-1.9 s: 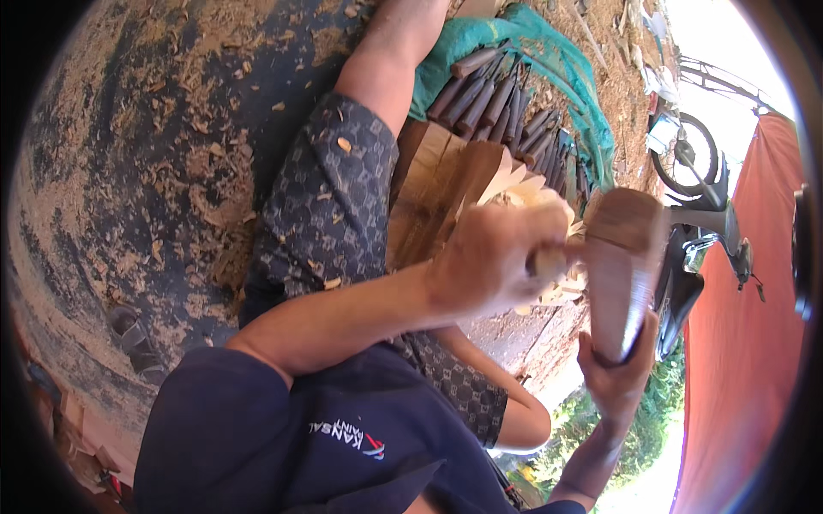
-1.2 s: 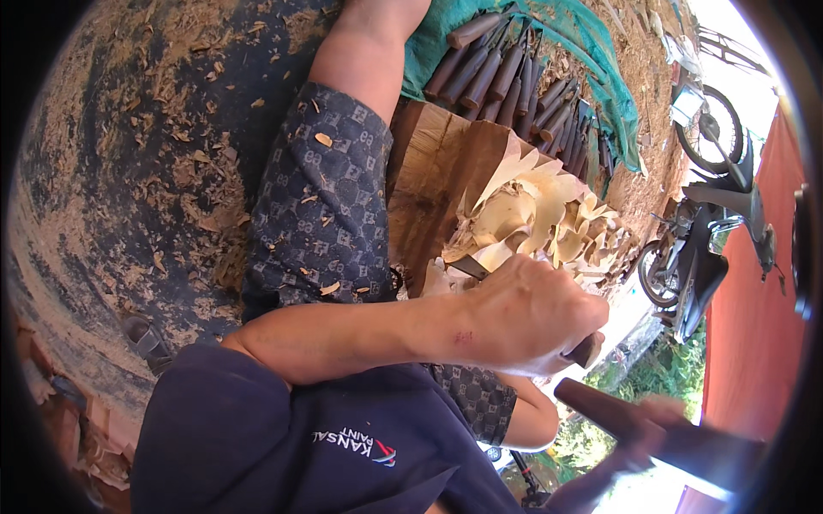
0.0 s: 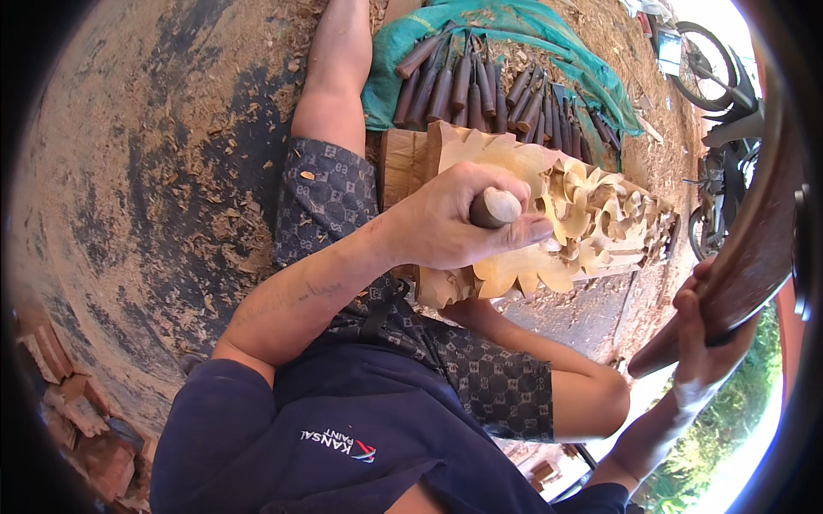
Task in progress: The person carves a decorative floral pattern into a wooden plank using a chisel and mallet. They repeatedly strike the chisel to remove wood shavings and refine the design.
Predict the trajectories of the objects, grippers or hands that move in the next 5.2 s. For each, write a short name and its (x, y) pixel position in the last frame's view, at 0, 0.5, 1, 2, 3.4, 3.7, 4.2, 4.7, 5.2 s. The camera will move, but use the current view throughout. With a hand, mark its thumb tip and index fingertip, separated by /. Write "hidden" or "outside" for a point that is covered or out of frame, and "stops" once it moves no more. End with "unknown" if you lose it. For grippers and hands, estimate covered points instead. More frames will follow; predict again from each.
wooden mallet: (739, 263) (780, 273) (763, 255) (669, 203) (483, 206) (626, 144) (767, 301) hidden (780, 353)
wide chisel with pale worn handle end: (492, 208) (488, 230) (446, 213) (452, 214) hidden (290, 183) (508, 284) (529, 259) (533, 250)
left hand: (548, 236)/(506, 244) (534, 259)/(496, 259) (495, 241)/(469, 242) (519, 232)/(481, 236) (495, 204)/(468, 214) (398, 163)/(374, 199) (580, 309)/(554, 298) (562, 282)/(558, 255) (570, 270)/(552, 254)
right hand: (683, 293)/(729, 255) (737, 300)/(757, 242) (724, 251)/(753, 210) (632, 274)/(678, 242) (574, 269)/(596, 220) (610, 254)/(651, 199) (699, 331)/(724, 308) (735, 327)/(752, 299) (760, 330)/(780, 288)

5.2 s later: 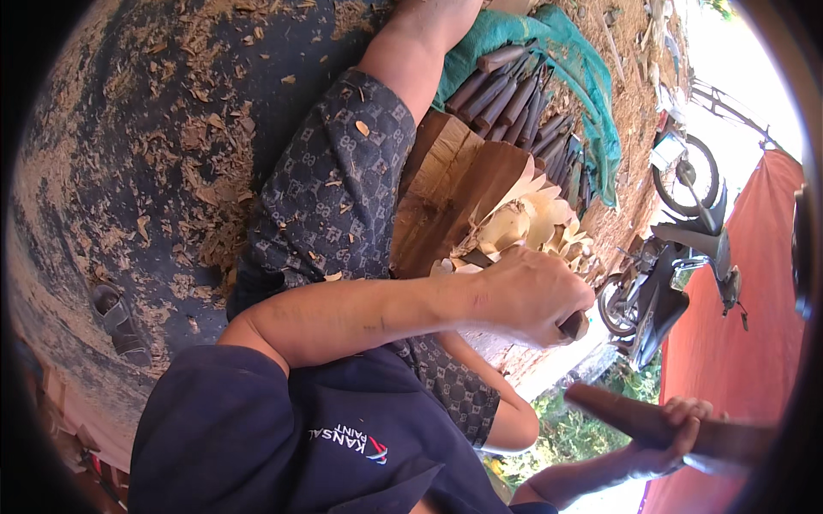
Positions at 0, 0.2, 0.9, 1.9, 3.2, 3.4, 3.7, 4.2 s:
wooden mallet: (675, 430) (609, 292) (668, 414) (660, 377) (657, 367) (678, 403) (564, 334) (584, 308)
wide chisel with pale worn handle end: (540, 305) (550, 308) (528, 319) (506, 296) (505, 326) (521, 321) (491, 307) (433, 279)
left hand: (564, 332)/(555, 315) (549, 320)/(550, 311) (573, 347)/(554, 328) (554, 347)/(546, 336) (565, 378)/(556, 368) (564, 361)/(560, 347) (547, 322)/(550, 303) (420, 276)/(461, 242)
right hand: (664, 411)/(686, 394) (565, 363)/(597, 329) (639, 403)/(673, 383) (591, 386)/(616, 373) (575, 403)/(613, 375) (609, 404)/(635, 390) (564, 386)/(597, 351) (560, 358)/(596, 338)

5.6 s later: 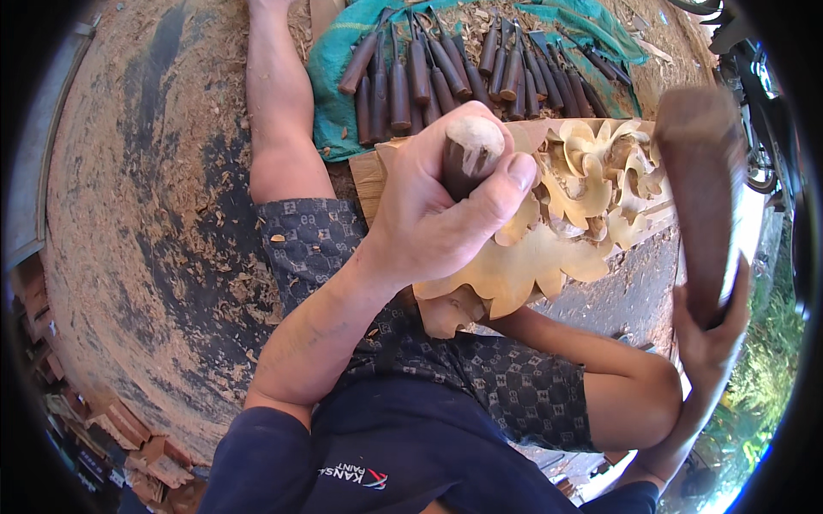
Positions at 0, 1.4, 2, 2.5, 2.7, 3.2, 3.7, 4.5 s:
wooden mallet: (703, 199) (730, 185) (591, 165) (592, 172) (634, 195) (732, 173) (575, 154) (539, 118)
wide chisel with pale worn handle end: (469, 157) (480, 167) (484, 211) (505, 203) (305, 178) (420, 171) (438, 221) (453, 195)
left hand: (519, 159)/(502, 174) (549, 175)/(520, 194) (551, 209)/(520, 213) (554, 200)/(544, 193) (302, 107)/(332, 131) (470, 168)/(460, 187) (493, 211)/(473, 211) (509, 190)/(499, 200)
right hand: (688, 294)/(734, 248) (689, 277)/(737, 221) (685, 286)/(717, 204) (662, 299)/(687, 213) (656, 297)/(689, 224) (687, 269)/(738, 219) (717, 255)/(725, 161) (719, 204)/(710, 98)

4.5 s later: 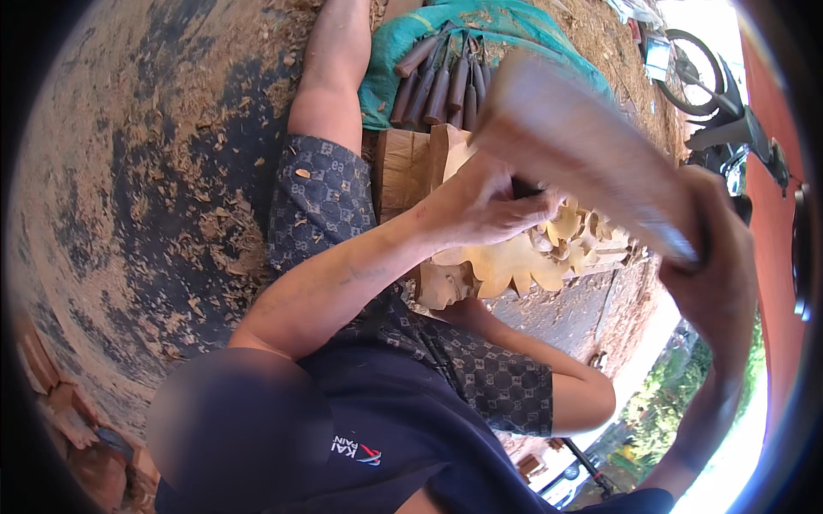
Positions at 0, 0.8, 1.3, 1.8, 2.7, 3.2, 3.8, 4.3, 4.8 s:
wooden mallet: (592, 161) (712, 342) (734, 261) (743, 272) (693, 239) (709, 167) (741, 162) (773, 217) (663, 228)
wide chisel with pale worn handle end: (525, 188) (547, 176) (567, 193) (568, 181) (439, 164) (452, 159) (467, 184) (476, 168) (508, 213)
left hand: (571, 197)/(556, 202) (583, 214)/(566, 211) (593, 225)/(575, 223) (592, 214)/(576, 220) (511, 156)/(491, 179) (537, 180)/(518, 191) (537, 204)/(514, 214) (557, 189)/(527, 201) (566, 200)/(547, 213)
right hand: (688, 244)/(700, 184) (731, 317)/(752, 277) unknown

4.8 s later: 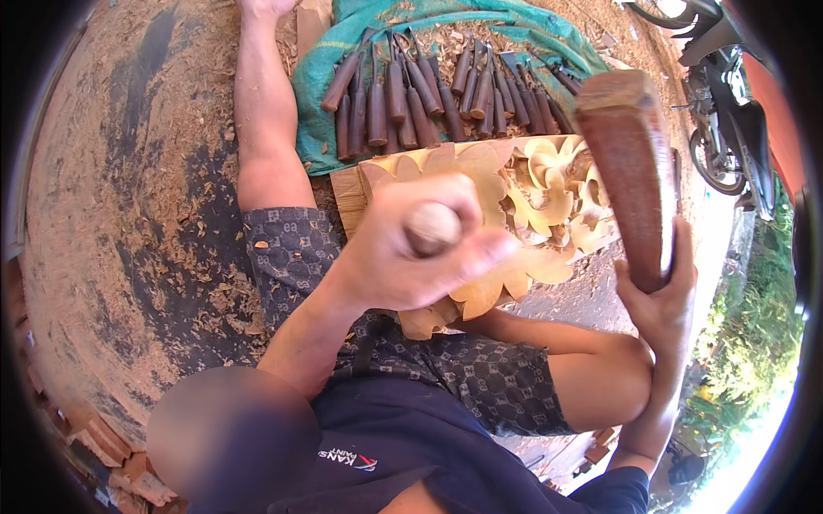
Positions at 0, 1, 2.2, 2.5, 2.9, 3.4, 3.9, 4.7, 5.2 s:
wooden mallet: (633, 173) (570, 354) (588, 281) (585, 278) (595, 285) (599, 301) (596, 289) (593, 322) (596, 325)
wide chisel with pale worn handle end: (432, 229) (430, 81) (444, 89) stops
slim chisel with brown handle: (482, 87) (482, 87) (482, 87) (482, 87) (482, 87) (478, 80) outside (477, 87) (481, 96)
left hand: (468, 207)/(451, 229) (417, 127)/(433, 123) (332, 120)/(321, 92) (328, 110)/(310, 90) (447, 117)/(459, 102) (457, 114)/(466, 112) outside (457, 133)/(469, 135) (457, 138)/(464, 135)
right hand: (625, 265)/(656, 209) (576, 358)/(579, 349) (589, 284)/(591, 275) (585, 282)/(586, 271) (574, 294)/(575, 281) (576, 321)/(576, 287) (577, 302)/(583, 284) (586, 328)/(588, 320) (589, 331)/(591, 323)

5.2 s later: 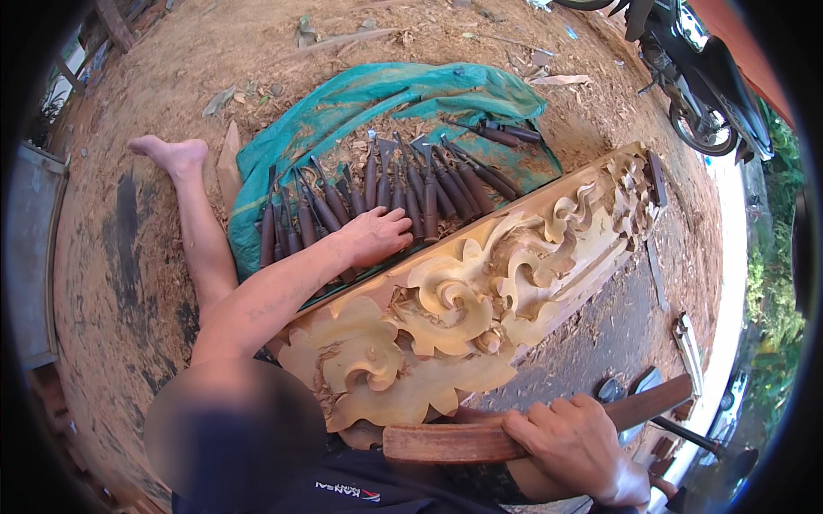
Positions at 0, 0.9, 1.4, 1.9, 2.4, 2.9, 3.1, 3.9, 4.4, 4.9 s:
wooden mallet: (534, 430) (531, 263) (565, 254) (542, 219) (613, 145) (584, 157) (636, 159) (649, 176) (361, 264) (603, 193)
chisel with thick dark handle: hidden (289, 336) (337, 321) (368, 317) (367, 313) (293, 318) (307, 319) (355, 313) (335, 330) (274, 345)
left hand: (395, 248)/(402, 241) (265, 319)/(286, 270) (342, 337)/(373, 317) (404, 339)/(392, 322) (405, 346)/(395, 324) (322, 335)/(308, 317) (341, 326)/(324, 322) (377, 333)/(361, 322) (360, 333)/(349, 321) (303, 346)/(292, 345)
right hand: (526, 437)/(525, 431) (567, 358)/(588, 299) (568, 351)/(613, 277) (571, 342)/(567, 260) (613, 280)/(610, 219) (571, 319)/(590, 252) (597, 309)/(620, 254) (588, 300)/(551, 192) (496, 313)/(441, 231) (555, 330)/(573, 270)

